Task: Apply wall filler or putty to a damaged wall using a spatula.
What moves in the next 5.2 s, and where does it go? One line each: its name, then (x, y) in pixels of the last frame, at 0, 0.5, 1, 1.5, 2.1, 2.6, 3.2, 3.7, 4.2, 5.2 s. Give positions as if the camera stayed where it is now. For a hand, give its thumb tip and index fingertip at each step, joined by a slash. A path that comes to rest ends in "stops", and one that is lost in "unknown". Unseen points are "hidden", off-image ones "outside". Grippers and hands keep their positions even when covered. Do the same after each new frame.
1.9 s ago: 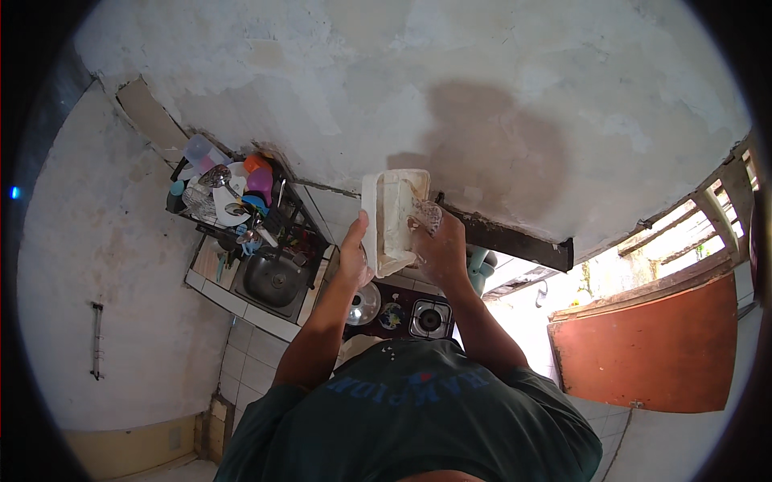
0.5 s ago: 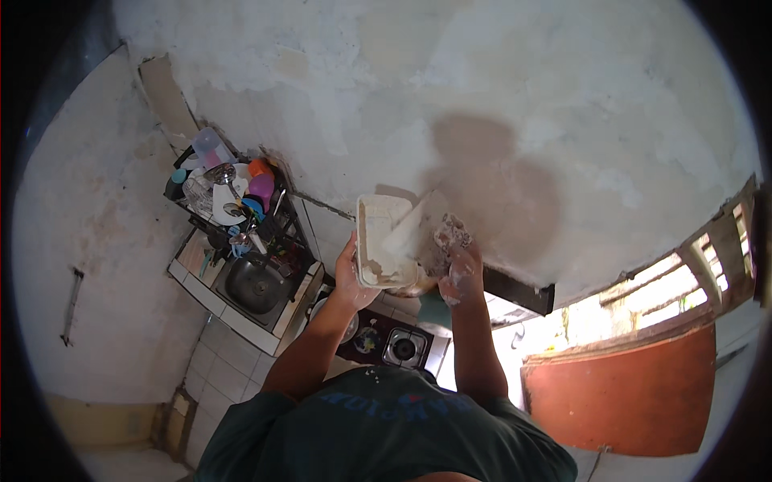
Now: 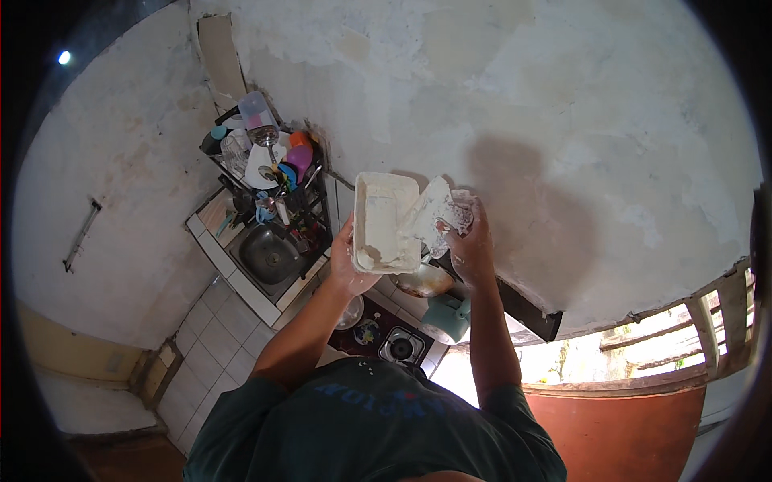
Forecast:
white plastic putty tub: (386, 223) (359, 208) (367, 175) (375, 178) (370, 166) (365, 152) (341, 131) (347, 129) (347, 131) (307, 126)
putty-covered spatula: (437, 212) (405, 189) (424, 111) (464, 105) (516, 122) (533, 131) (518, 126) (505, 122) (505, 119) (435, 113)
left hand: (353, 214)/(388, 206) (326, 204)/(359, 190) (336, 170)/(368, 161) (348, 173)/(379, 168) (340, 159)/(370, 155) (341, 138)/(370, 143) (317, 120)/(343, 121) (319, 119)/(351, 117) (320, 122)/(349, 119) (280, 122)/(304, 112)
right hand: (442, 224)/(454, 201) (416, 234)/(405, 220) (442, 114)/(439, 105) (473, 101)/(485, 103) (526, 121)/(532, 132) (549, 137)/(550, 149) (529, 122)/(544, 141) (515, 123)/(531, 140) (518, 124)/(526, 135) (445, 124)/(458, 121)

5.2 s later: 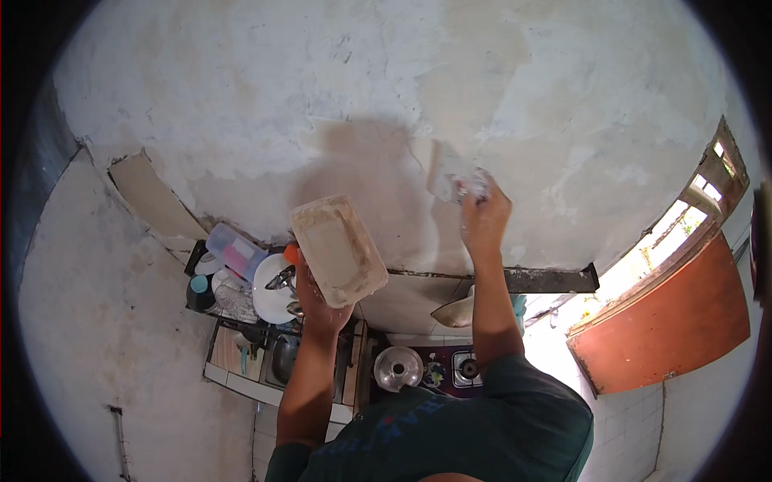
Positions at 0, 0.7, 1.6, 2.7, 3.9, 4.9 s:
white plastic putty tub: (338, 249) (352, 250) (401, 257) (414, 256) (381, 255) (365, 252)
putty-covered spatula: (454, 176) (472, 152) (581, 210) (457, 249) (457, 197) (437, 209)
left hand: (305, 260)/(322, 235) (316, 252)/(340, 232) (370, 252)/(394, 237) (388, 250)/(413, 237) (350, 250)/(374, 235) (329, 249)/(354, 233)
right hand: (471, 183)/(478, 174) (473, 161)/(485, 157) (585, 212)/(588, 218) (482, 258)/(471, 240) (461, 222)/(457, 210) (444, 225)/(442, 211)

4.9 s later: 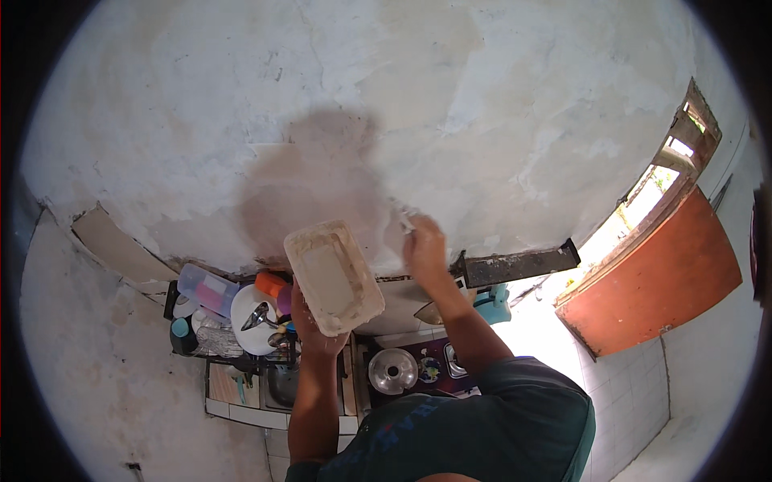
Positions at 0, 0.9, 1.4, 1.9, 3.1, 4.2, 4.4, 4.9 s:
white plastic putty tub: (333, 276) (345, 280) (339, 282) (364, 280) (369, 284) (361, 279) (361, 278) (369, 279)
putty-covered spatula: (402, 214) (543, 172) (397, 225) (490, 191) (483, 229) (512, 220) (481, 187) (538, 222)
left hand: (296, 281)/(319, 258) (311, 281)/(334, 261) (303, 285)/(326, 262) (331, 279)/(354, 261) (340, 291)/(360, 265) (332, 286)/(355, 264) (329, 286)/(353, 261) (339, 287)/(359, 264)
right hand: (412, 230)/(408, 216) (541, 192)/(546, 177) (405, 244)/(401, 231) (478, 209)/(477, 206) (485, 241)/(486, 230) (511, 226)/(512, 223) (464, 208)/(470, 196) (537, 227)/(537, 222)

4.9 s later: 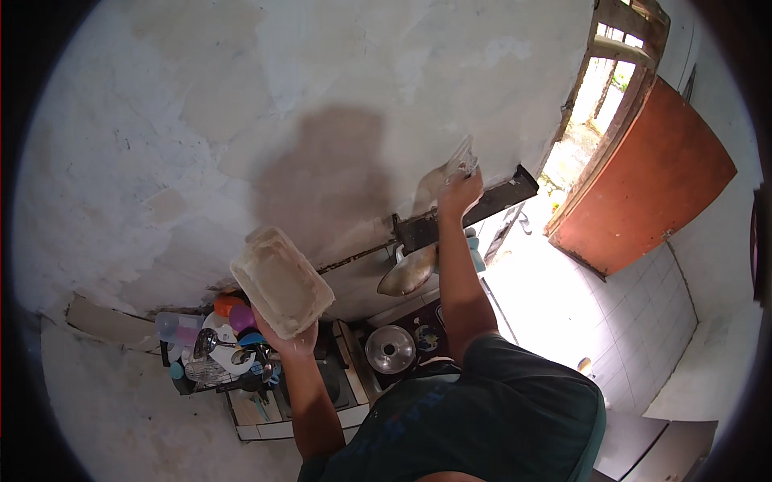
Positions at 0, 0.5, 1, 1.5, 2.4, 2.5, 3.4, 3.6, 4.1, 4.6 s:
white plastic putty tub: (281, 282) (269, 288) (265, 307) (269, 304) (268, 312) (269, 314) (280, 303) (283, 299) (293, 295) (272, 305)
putty-covered spatula: (460, 161) (341, 209) (393, 168) (425, 181) (431, 177) (430, 183) (464, 185) (470, 172) (426, 161) (404, 196)
left hand: (254, 299)/(268, 270) (243, 304)/(255, 274) (240, 323)/(252, 293) (244, 323)/(254, 294) (244, 331)/(252, 303) (243, 335)/(253, 305) (252, 323)/(265, 294) (255, 320)/(268, 290) (263, 311)/(278, 285) (247, 321)/(258, 295)
right hand: (459, 168)/(459, 162) (346, 224)/(342, 214) (387, 184)/(395, 175) (427, 191)/(432, 184) (431, 189)/(433, 185) (432, 193)/(435, 191) (466, 192)/(468, 188) (472, 179)/(476, 176) (425, 168)/(426, 163) (402, 209)/(404, 204)

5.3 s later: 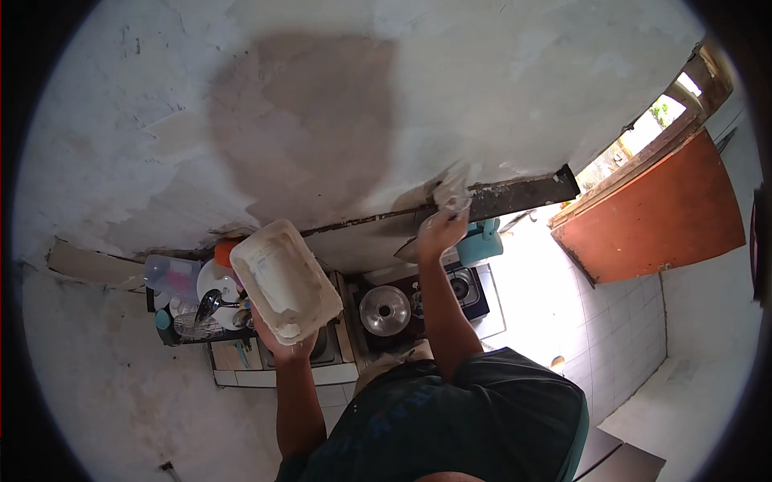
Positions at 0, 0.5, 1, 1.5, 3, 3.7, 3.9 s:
white plastic putty tub: (285, 281) (282, 272) (305, 283) (302, 289) (323, 282) (319, 281) (318, 289)
putty-covered spatula: (452, 192) (358, 197) (428, 177) (442, 198) (466, 180) (448, 192) (435, 187)
left hand: (252, 299)/(270, 269) (261, 295)/(264, 266) (273, 292)/(295, 267) (269, 301)/(291, 273) (290, 290)/(312, 266) (286, 288)/(306, 264) (284, 297)/(302, 273)
right hand: (451, 204)/(450, 200) (366, 221)/(361, 207) (416, 197)/(422, 183) (441, 212)/(446, 210) (468, 178)/(467, 180) (449, 202)/(452, 196) (431, 191)/(436, 185)

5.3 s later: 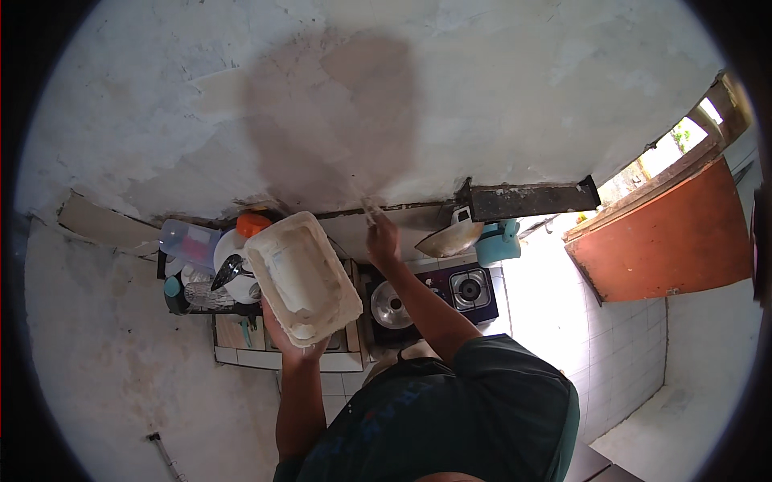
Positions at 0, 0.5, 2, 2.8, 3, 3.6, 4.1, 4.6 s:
white plastic putty tub: (303, 278) (317, 271) (304, 278) (300, 278) (300, 278) (301, 274) (294, 279) (290, 280)
putty-covered spatula: (369, 207) (420, 192) (346, 168) (362, 173) (383, 194) (403, 181) (369, 185) (475, 157)
right hand: (370, 226)/(368, 217) (411, 209)/(417, 198) (348, 195)/(344, 191) (372, 197)/(371, 196) (385, 215)/(384, 212) (416, 210)/(415, 207) (374, 207)/(372, 201) (471, 174)/(475, 167)

